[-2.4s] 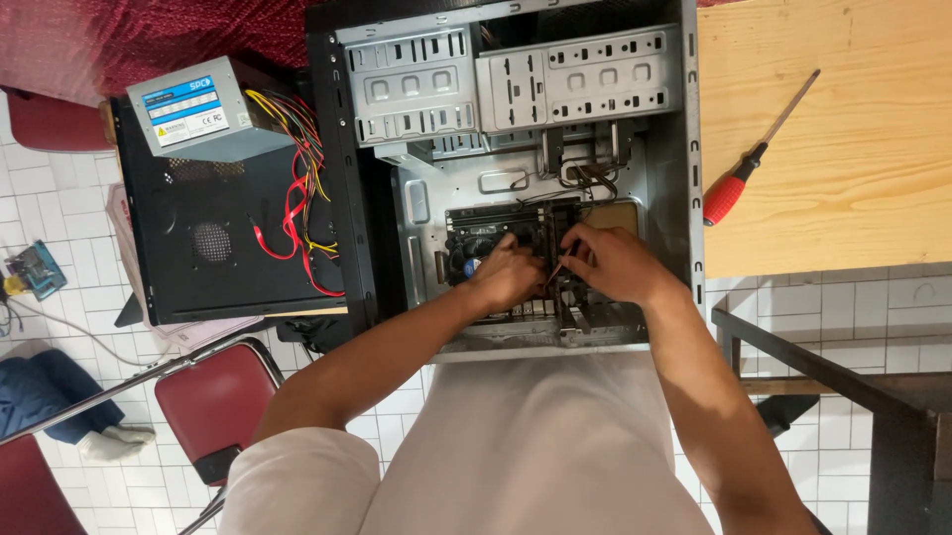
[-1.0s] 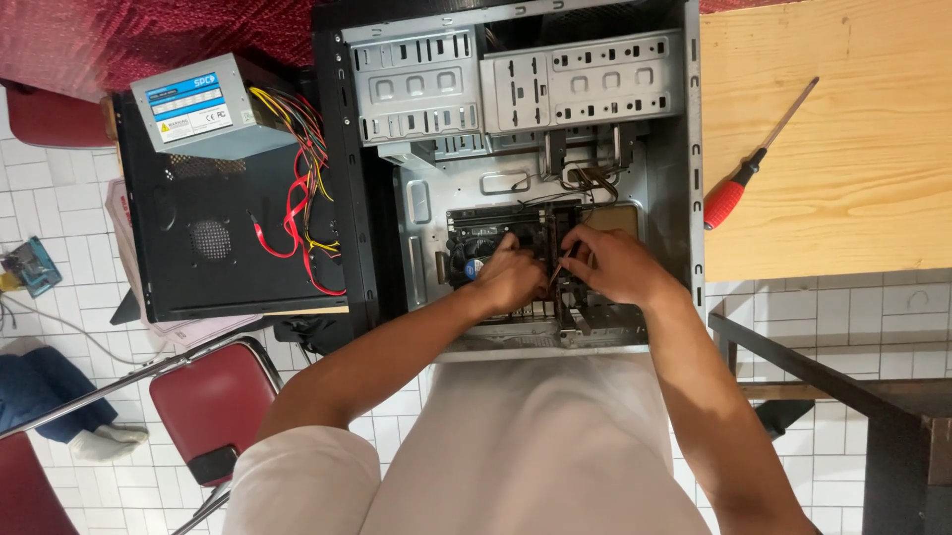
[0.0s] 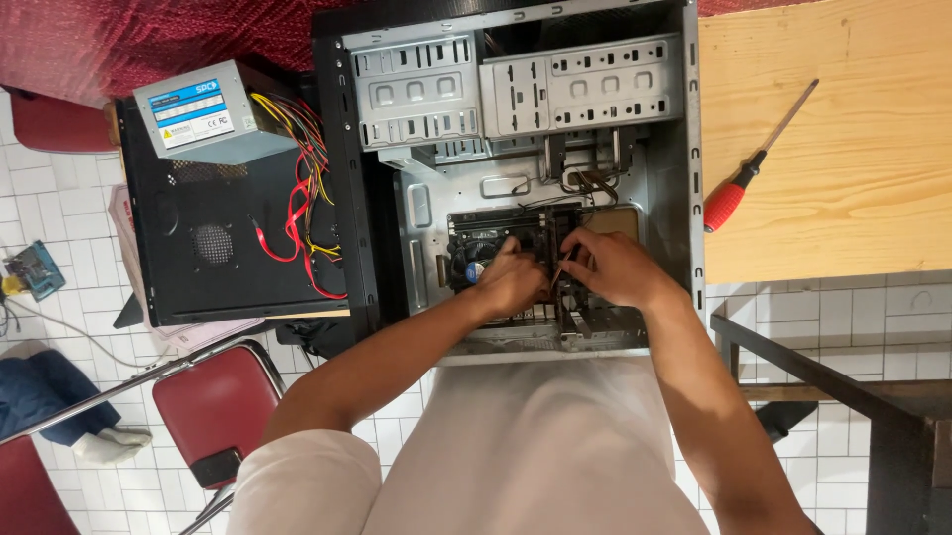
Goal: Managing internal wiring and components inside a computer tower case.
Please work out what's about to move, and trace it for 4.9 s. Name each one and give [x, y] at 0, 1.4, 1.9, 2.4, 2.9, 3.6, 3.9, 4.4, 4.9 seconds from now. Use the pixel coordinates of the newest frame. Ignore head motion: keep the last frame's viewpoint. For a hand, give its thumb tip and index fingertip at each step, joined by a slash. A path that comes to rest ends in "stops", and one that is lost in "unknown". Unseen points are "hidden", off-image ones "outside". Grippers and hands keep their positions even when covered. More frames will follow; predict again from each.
thin multicolored fan cable: [556, 275] [555, 274] [558, 278] [557, 276] [552, 254] [529, 271] [527, 270] [551, 288] [564, 289]
left hand: [541, 297]/[536, 300] [545, 303]/[545, 299] [550, 288]/[539, 292] [541, 291]/[540, 290] [537, 269]/[538, 271] [514, 279]/[533, 272] [517, 275]/[514, 273] [537, 279]/[538, 274] [552, 295]/[548, 290]
right hand: [567, 264]/[564, 254] [560, 270]/[565, 258] [563, 273]/[567, 256] [563, 274]/[572, 261] [565, 251]/[572, 239] [546, 279]/[556, 275] [543, 274]/[547, 268] [572, 279]/[564, 271] [574, 289]/[576, 286]

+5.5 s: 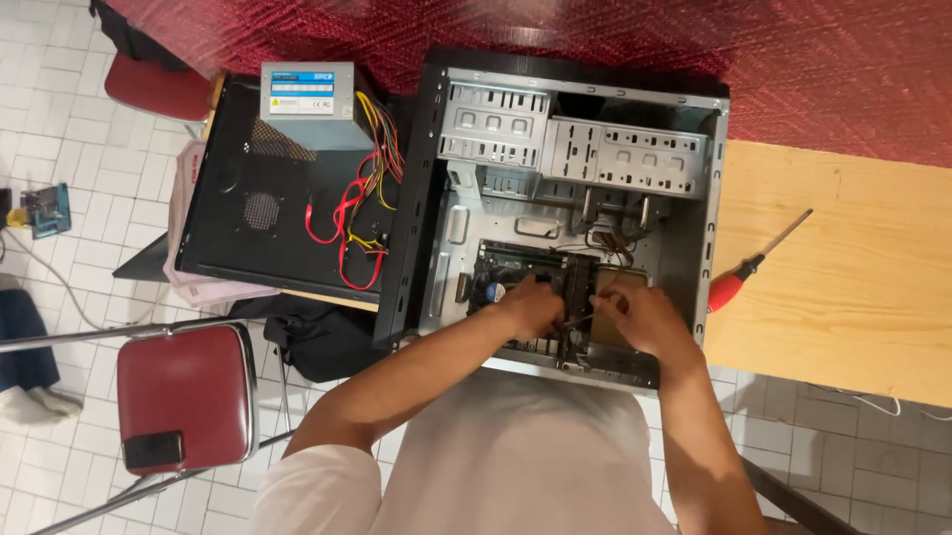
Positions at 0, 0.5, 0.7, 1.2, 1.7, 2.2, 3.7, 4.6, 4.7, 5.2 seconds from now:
right hand: [595, 301]/[598, 298] [588, 306]/[588, 294] [590, 302]/[589, 292] [586, 306]/[576, 291] [587, 307]/[579, 294] stops

